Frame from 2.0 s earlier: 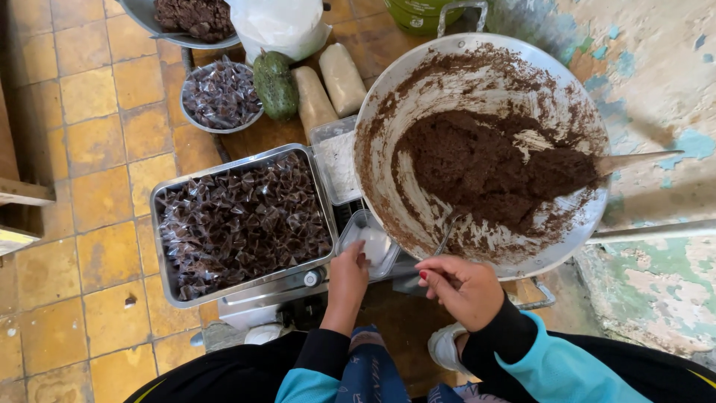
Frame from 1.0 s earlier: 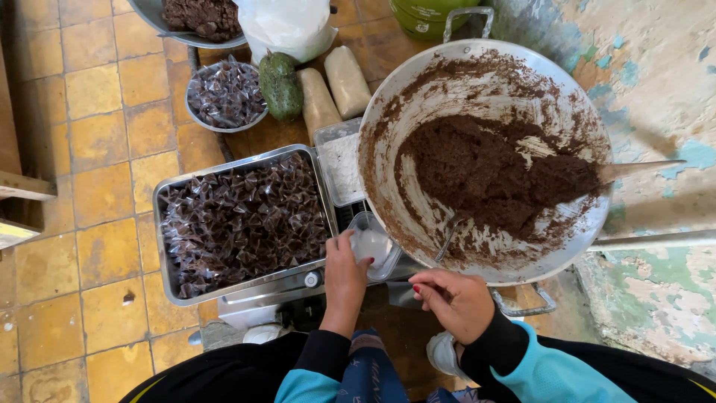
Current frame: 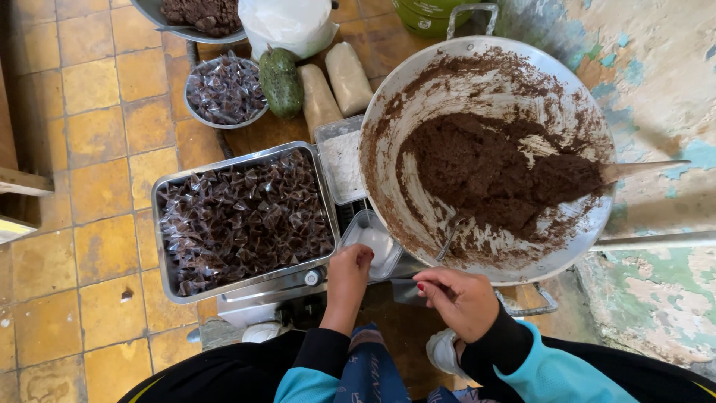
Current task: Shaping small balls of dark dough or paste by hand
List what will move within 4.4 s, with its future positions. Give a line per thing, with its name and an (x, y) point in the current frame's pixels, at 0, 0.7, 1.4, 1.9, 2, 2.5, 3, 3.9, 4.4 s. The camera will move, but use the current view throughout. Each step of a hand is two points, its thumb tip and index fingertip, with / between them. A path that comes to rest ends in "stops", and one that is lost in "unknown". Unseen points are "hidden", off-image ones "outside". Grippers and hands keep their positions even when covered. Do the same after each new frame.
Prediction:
left hand: (368, 255)/(371, 256) (370, 258)/(366, 265) (363, 255)/(357, 236) (358, 247)/(351, 233) (357, 247)/(356, 234) (351, 254)/(354, 229) (355, 264)/(370, 238) (368, 252)/(367, 252) (356, 261)/(358, 239)

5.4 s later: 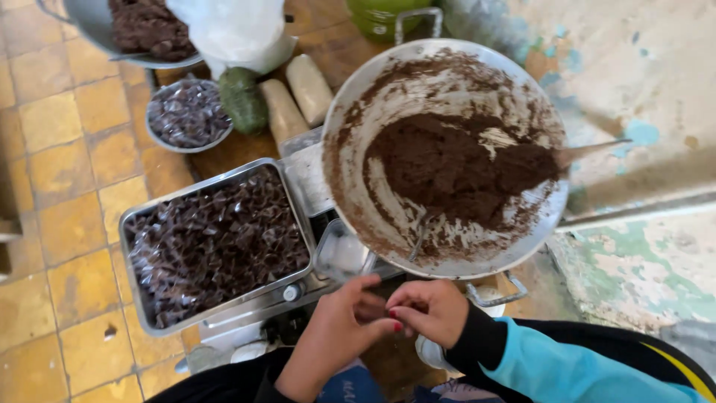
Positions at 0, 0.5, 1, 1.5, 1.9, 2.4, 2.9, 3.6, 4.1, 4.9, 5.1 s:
clear plastic wrapper: (386, 310) (373, 262) (385, 258) (398, 254) (391, 251) (384, 237) (384, 242) (388, 244) (395, 248) stops
metal spoon: (421, 235) (421, 235) (428, 220) (477, 218) (467, 228) (475, 228) (439, 245) (446, 240) (436, 254) (481, 233) (493, 245)
small lump of dark paste: hidden hidden hidden hidden (448, 232) (426, 224) (399, 228) (410, 219) (403, 232) (402, 241) (400, 240)
left hand: (399, 327)/(380, 280) (373, 259)/(382, 245) (379, 258)/(389, 238) (393, 256)/(404, 244) (388, 251)/(393, 243) (379, 236)/(388, 224) (373, 239)/(382, 231) (380, 242)/(395, 233) (386, 247)/(394, 234) stops
right hand: (393, 309)/(389, 312) (407, 284)/(405, 272) (421, 247)/(417, 245) (486, 233)/(477, 232) (477, 228)/(462, 237) (515, 230)/(487, 227) (474, 283)/(454, 265) (478, 277)/(459, 263) (462, 299)/(450, 275) (523, 264)/(504, 251) (535, 273)/(515, 257)

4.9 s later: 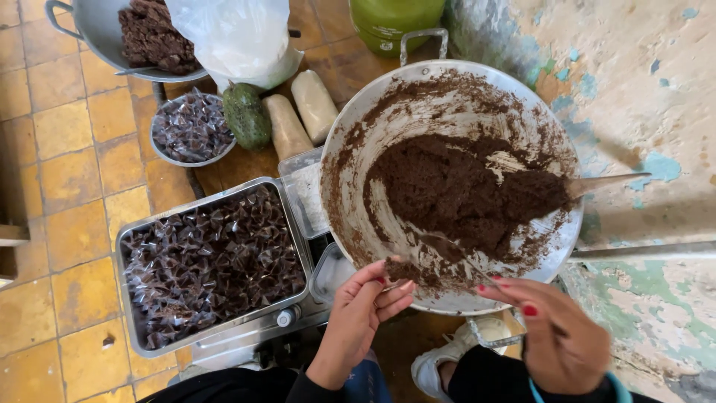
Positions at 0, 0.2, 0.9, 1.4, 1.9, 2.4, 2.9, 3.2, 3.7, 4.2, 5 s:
clear plastic wrapper: (395, 276) (393, 276) (394, 283) (396, 282) (399, 286) (400, 287) (405, 289) (406, 290) (406, 289) (400, 285) (399, 281)
metal spoon: (481, 275) (493, 291) (473, 309) (479, 297) (479, 305) (481, 305) (483, 310) (470, 305) (469, 300) (489, 321) (491, 318)
small lump of dark paste: (399, 270) (397, 268) (398, 273) (398, 273) (402, 276) (403, 277) (412, 282) (412, 283) (412, 281) (404, 278) (402, 272)
left hand: (380, 279)/(391, 266) (378, 279)/(386, 262) (381, 283)/(386, 269) (382, 285)/(402, 263) (385, 289)/(404, 266) (388, 289)/(407, 267) (389, 292)/(409, 267) (390, 292)/(407, 269) (390, 291)/(407, 278) (385, 287)/(399, 265) (387, 286)/(395, 265)
right hand: (527, 312)/(506, 293) (539, 324)/(518, 303) (512, 360)/(501, 334) (529, 336)/(514, 315) (510, 339)/(496, 319) (521, 346)/(508, 325) (520, 350)/(507, 331) (505, 348)/(491, 326) (512, 349)/(498, 328) (533, 363)/(518, 340) (531, 351)/(503, 336)

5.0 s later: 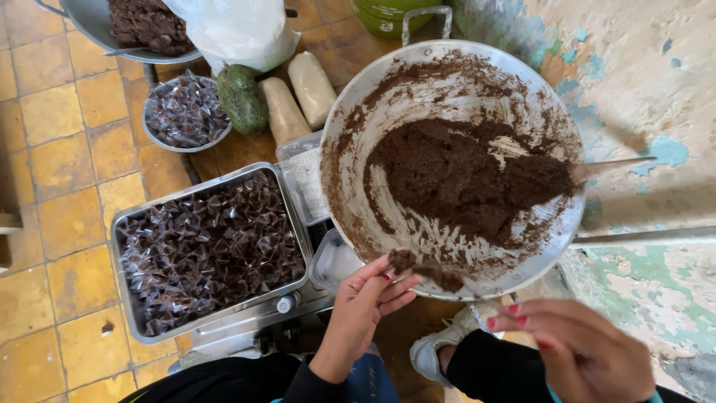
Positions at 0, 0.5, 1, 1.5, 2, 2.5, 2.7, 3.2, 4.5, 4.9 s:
clear plastic wrapper: (398, 269) (396, 264) (403, 269) (403, 275) (401, 275) (403, 275) (402, 276) (400, 278) (404, 286) (402, 285)
metal spoon: (492, 306) (456, 309) (480, 296) (458, 298) (481, 311) (494, 297) (502, 295) (499, 302) (475, 305) (477, 314)
small lump of dark paste: (402, 260) (400, 255) (406, 261) (406, 263) (404, 267) (405, 267) (403, 269) (400, 272) (413, 279) (410, 278)
left hand: (386, 273)/(394, 253) (382, 275)/(387, 252) (386, 275)/(401, 264) (391, 279)/(407, 256) (385, 275)/(406, 256) (387, 277)/(409, 255) (385, 281)/(408, 266) (386, 282)/(406, 259) (391, 287)/(412, 268) (388, 284)/(409, 266)
right hand: (533, 339)/(505, 323) (493, 361)/(479, 340) (519, 333)/(501, 312) (492, 356)/(476, 328) (531, 363)/(513, 350) (539, 322)/(521, 309) (546, 323)/(519, 309) (541, 334)/(524, 315) (519, 352)/(504, 338) (525, 362)/(503, 346)

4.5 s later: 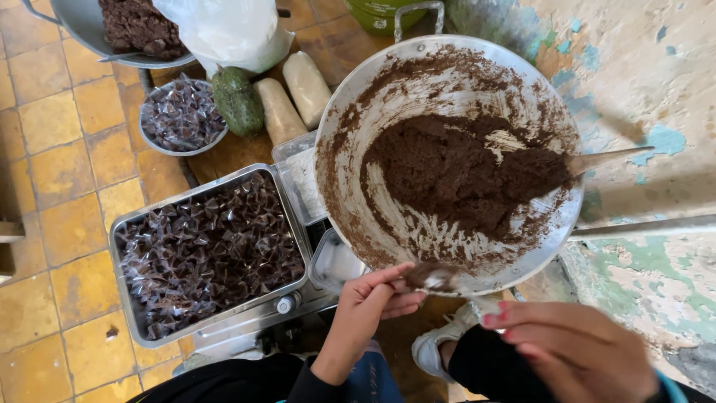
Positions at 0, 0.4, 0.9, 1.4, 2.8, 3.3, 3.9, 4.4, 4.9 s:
clear plastic wrapper: (405, 283) (403, 282) (405, 277) (406, 280) (412, 287) (421, 283) (415, 288) (416, 287) (426, 288)
metal spoon: (474, 301) (477, 310) (512, 293) (491, 300) (447, 264) stops
small lump of dark paste: (414, 276) (411, 276) (410, 271) (408, 275) (414, 282) (421, 280) (414, 286) (415, 285) (428, 286)
left hand: (392, 285)/(412, 265) (389, 281)/(409, 263) (390, 281)/(406, 263) (389, 281)/(411, 263) (394, 289)/(414, 270) (400, 290)/(415, 267) (402, 294)/(418, 266) (408, 299)/(428, 271) (413, 325)/(426, 267)
right hand: (521, 347)/(506, 333) (527, 356)/(505, 341) (568, 317)/(545, 318) (537, 328)/(501, 314) (457, 264)/(429, 276) (447, 277)/(436, 278) (419, 305)/(421, 272) (414, 312)/(419, 273) (425, 297)/(420, 268)

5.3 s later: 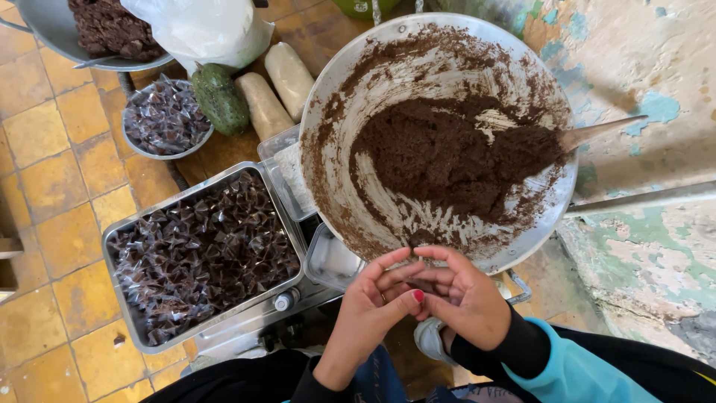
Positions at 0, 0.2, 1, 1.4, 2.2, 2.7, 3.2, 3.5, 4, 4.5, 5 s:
clear plastic wrapper: hidden hidden hidden hidden hidden hidden (416, 295) (418, 295) (428, 306) (422, 301) (421, 301)
small lump of dark paste: hidden hidden hidden hidden hidden hidden (417, 295) (421, 295) (429, 307) (423, 303) (421, 302)
left hand: (418, 297)/(409, 251) (418, 296)/(408, 251) (422, 300)/(409, 251) (421, 295)/(403, 246) (420, 299)/(398, 242) (420, 293)/(396, 239) (401, 280)/(382, 237) (404, 282)/(382, 240) (416, 296)/(400, 271) (410, 289)/(384, 282) (407, 288)/(376, 288)
right hand: (418, 297)/(417, 254) (420, 300)/(415, 255) (423, 315)/(408, 263) (419, 315)/(405, 263) (424, 309)/(407, 263) (420, 314)/(406, 265) (434, 300)/(435, 290) (430, 299)/(432, 296) (426, 323)/(433, 304) (429, 311)/(424, 293) (431, 307)/(427, 290)

